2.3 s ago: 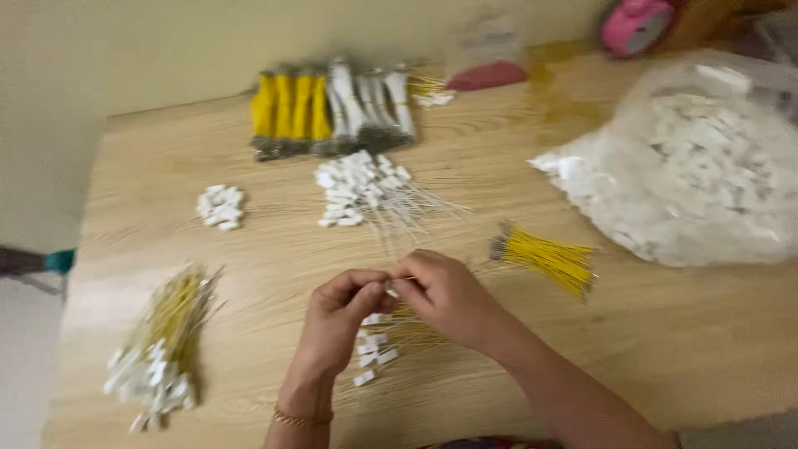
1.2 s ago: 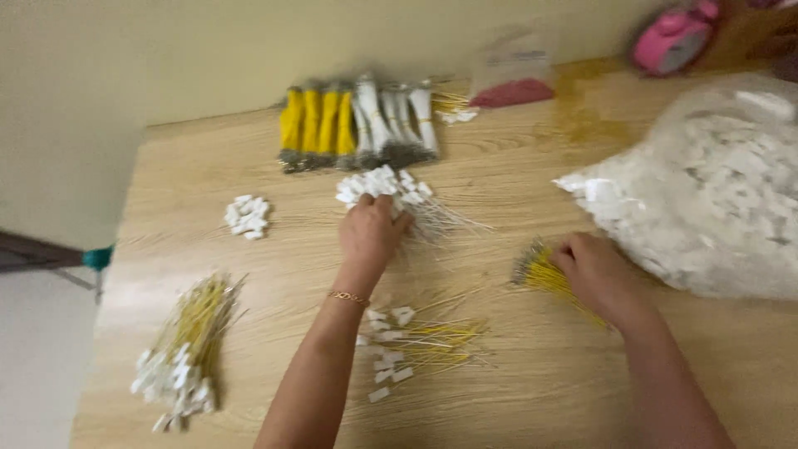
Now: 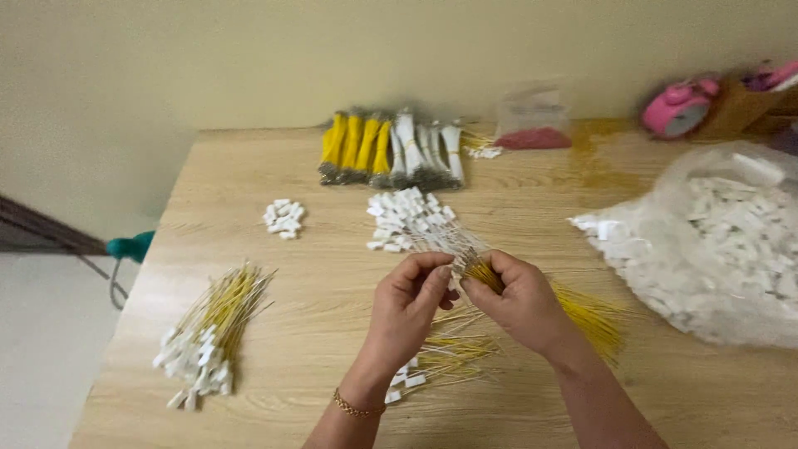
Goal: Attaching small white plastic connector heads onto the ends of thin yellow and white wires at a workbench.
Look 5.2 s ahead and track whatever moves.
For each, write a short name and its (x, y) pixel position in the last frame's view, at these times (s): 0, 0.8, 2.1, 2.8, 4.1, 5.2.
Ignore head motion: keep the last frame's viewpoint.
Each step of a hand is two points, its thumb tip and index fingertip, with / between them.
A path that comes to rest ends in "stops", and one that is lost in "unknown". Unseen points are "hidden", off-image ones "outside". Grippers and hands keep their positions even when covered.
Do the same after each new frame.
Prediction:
small bunch of yellow wires: (486, 277) (479, 283) (452, 288) (489, 262) (484, 274) (462, 292)
white connector with wire: (451, 272) (423, 282) (428, 300) (415, 300) (415, 300) hidden
white connector with wire: hidden hidden hidden (405, 243) (425, 264) (432, 298)
left hand: (445, 271)/(452, 264) (411, 273)/(419, 266) (416, 287)/(421, 297) (406, 250)/(406, 233) (420, 273)/(423, 262) (419, 297)/(427, 290)
right hand: (468, 285)/(463, 277) (458, 291)/(459, 291) (439, 303)/(454, 309) (475, 263)/(474, 281) (460, 281)/(460, 271) (445, 300)/(454, 303)

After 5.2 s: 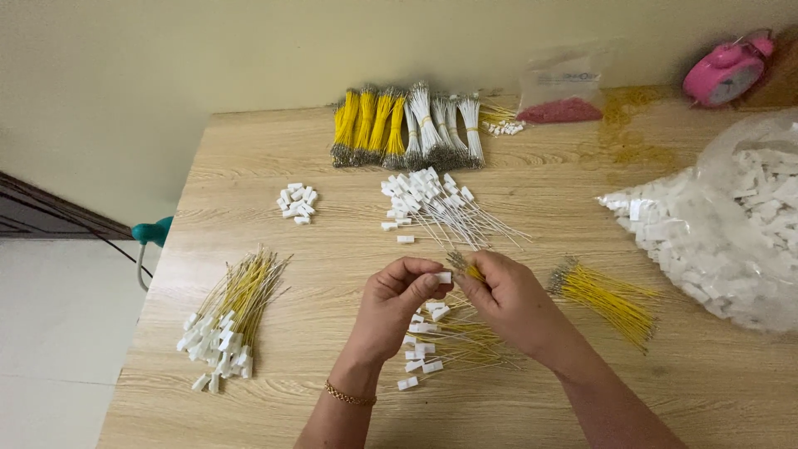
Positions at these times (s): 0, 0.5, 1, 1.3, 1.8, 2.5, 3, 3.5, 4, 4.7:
small bunch of yellow wires: (473, 271) (509, 241) (492, 247) (484, 249) (480, 260) (488, 263) (486, 265) (477, 270) (480, 259) (519, 239)
white connector with wire: (405, 238) (405, 238) (409, 232) (416, 246) (439, 263) (438, 269) (437, 271) (443, 277) (435, 283) (431, 282)
left hand: (431, 276)/(439, 269) (422, 286)/(426, 283) (411, 239)/(409, 230) (420, 250)/(425, 244) (444, 266)/(441, 266) (424, 263)/(434, 259) (419, 260)/(435, 264) (425, 265)/(437, 271) (433, 273)/(437, 279) (431, 205)/(440, 196)
right hand: (458, 279)/(467, 282) (488, 239)/(480, 251) (473, 253)/(472, 260) (474, 255)/(466, 255) (463, 267)/(466, 270) (464, 273)/(473, 275) (463, 275)/(480, 283) (459, 279)/(471, 283) (463, 271)/(454, 265) (501, 244)/(500, 250)

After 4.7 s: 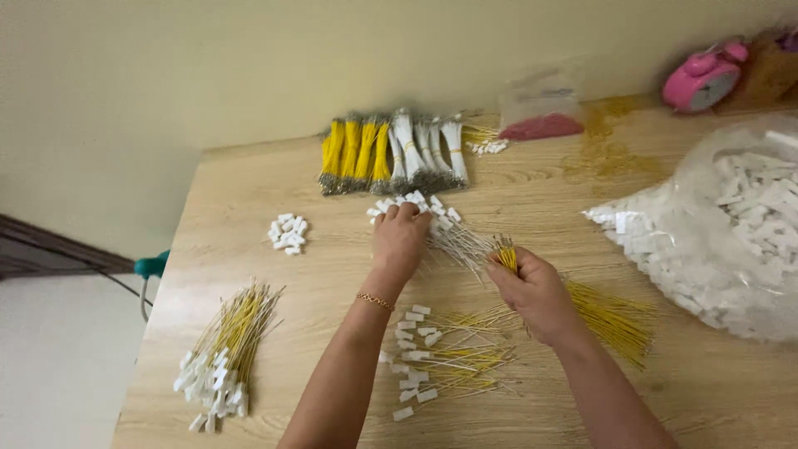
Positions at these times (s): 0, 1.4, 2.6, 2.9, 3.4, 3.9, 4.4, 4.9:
small bunch of yellow wires: (509, 261) (466, 312) (492, 273) (522, 251) (515, 270) (510, 275) (462, 302) (461, 311)
white connector with wire: hidden hidden hidden hidden hidden (396, 229) (415, 299) (413, 314)
left hand: (420, 227)/(429, 217) (416, 318)/(423, 305) (416, 323)/(421, 316) (377, 239)/(377, 224) (391, 223)/(393, 211) (399, 235)/(395, 228) (412, 308)/(415, 292) (409, 318)/(417, 305)
right hand: (491, 267)/(490, 273) (449, 325)/(453, 317) (465, 283)/(460, 302) (512, 251)/(512, 258) (494, 280)/(491, 280) (488, 282)/(479, 280) (445, 315)/(450, 302) (445, 324)/(452, 309)

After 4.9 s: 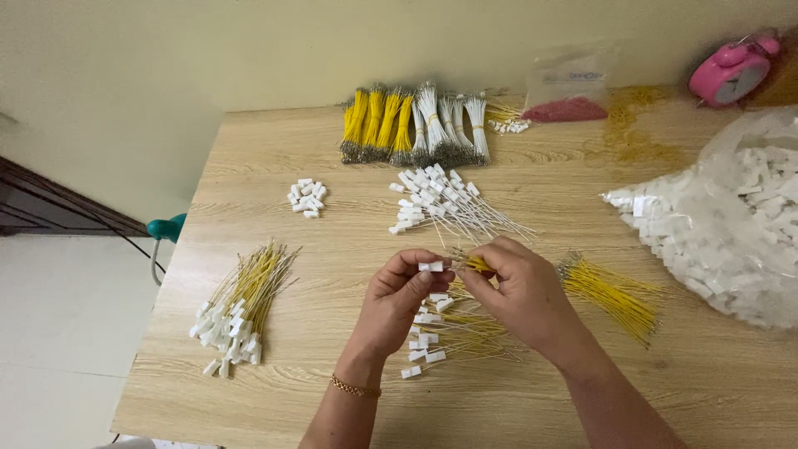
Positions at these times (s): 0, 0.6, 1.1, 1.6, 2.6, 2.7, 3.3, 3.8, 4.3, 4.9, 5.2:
small bunch of yellow wires: (479, 264) (472, 267) (490, 253) (511, 238) (484, 269) (483, 268) (490, 263) (499, 264) (485, 274) (474, 270) (483, 257)
white connector with wire: hidden hidden hidden hidden (450, 267) (451, 269) (450, 268) (446, 271) (450, 277) (450, 279) (441, 282)
left hand: (428, 271)/(436, 260) (437, 277)/(447, 266) (434, 287)/(444, 279) (410, 199)/(406, 187) (452, 272)/(456, 269) (450, 272)/(452, 272) (449, 271)/(452, 271) (440, 273)/(441, 256) (446, 280)/(445, 265) (445, 280)/(444, 269) (441, 286)/(442, 275)
right hand: (463, 275)/(470, 263) (459, 277)/(467, 273) (472, 266)/(475, 280) (503, 246)/(503, 252) (468, 277)/(471, 278) (467, 279)/(470, 279) (475, 268)/(474, 285) (481, 278)/(485, 282) (467, 286)/(477, 282) (464, 282)/(471, 279) (470, 273)/(465, 272)

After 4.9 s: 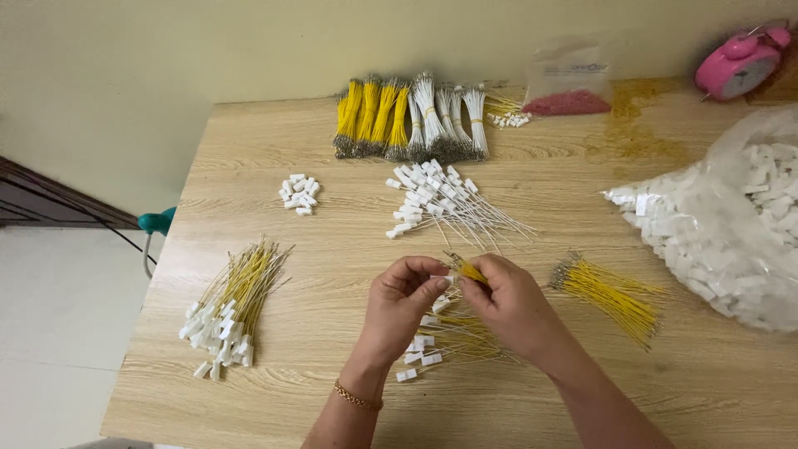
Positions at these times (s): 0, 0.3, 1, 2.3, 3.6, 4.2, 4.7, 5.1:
small bunch of yellow wires: (471, 271) (480, 257) (508, 247) (472, 273) (511, 237) (507, 249) (482, 273) (486, 273)
white connector with wire: (446, 279) (437, 282) (430, 273) hidden hidden hidden hidden hidden
white connector with wire: hidden hidden hidden hidden hidden (431, 220) (448, 273) (449, 276)
left hand: (441, 280)/(440, 270) (437, 286)/(438, 274) (434, 218)/(434, 201) (432, 277)/(441, 271) (432, 200)/(425, 187) (437, 225)/(433, 215) (445, 272)/(450, 269) (445, 280)/(447, 270)
right hand: (461, 283)/(467, 279) (467, 272)/(461, 272) (491, 254)/(491, 257) (460, 288)/(461, 279) (504, 240)/(499, 245) (490, 256)/(489, 257) (464, 282)/(464, 278) (466, 283)/(467, 280)

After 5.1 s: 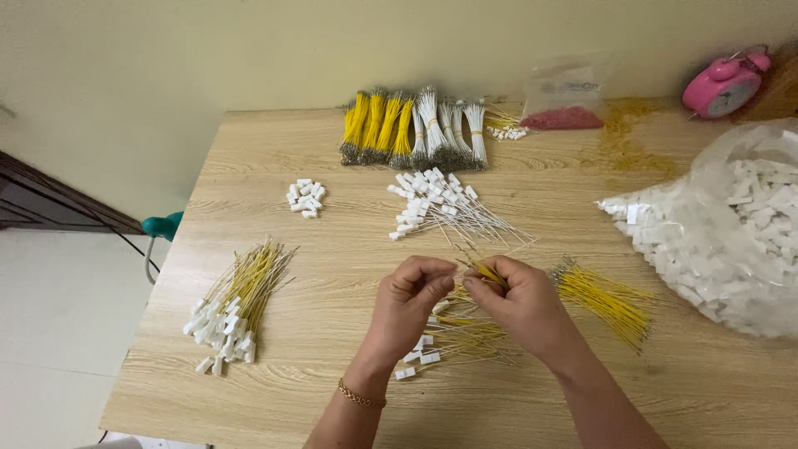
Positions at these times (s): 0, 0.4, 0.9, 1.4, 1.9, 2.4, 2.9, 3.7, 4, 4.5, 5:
small bunch of yellow wires: (489, 274) (492, 275) (485, 274) (479, 279) (467, 273) (512, 236) (532, 243) (501, 262) (486, 274) (476, 281) (473, 277)
white connector with wire: (453, 277) (449, 277) (453, 283) (451, 280) (450, 284) (436, 272) hidden hidden hidden hidden hidden
white connector with wire: hidden hidden hidden hidden hidden hidden hidden (452, 254) (446, 275) (449, 284) (455, 284)
left hand: (448, 280)/(451, 270) (447, 283)/(451, 271) (445, 284)/(453, 276) (444, 279)/(453, 273) (442, 281)/(450, 278) (455, 216)/(454, 207) (457, 214)/(453, 214) (443, 259)/(447, 253) (435, 274)/(440, 268) (435, 280)/(442, 275) (443, 280)/(445, 278)
right hand: (470, 283)/(470, 281) (476, 286)/(481, 276) (473, 287)/(474, 284) (469, 288)/(474, 276) (459, 283)/(458, 279) (511, 242)/(506, 248) (512, 252)/(509, 252) (484, 268)/(488, 263) (472, 284)/(478, 275) (466, 292)/(468, 279) (469, 285)/(471, 278)

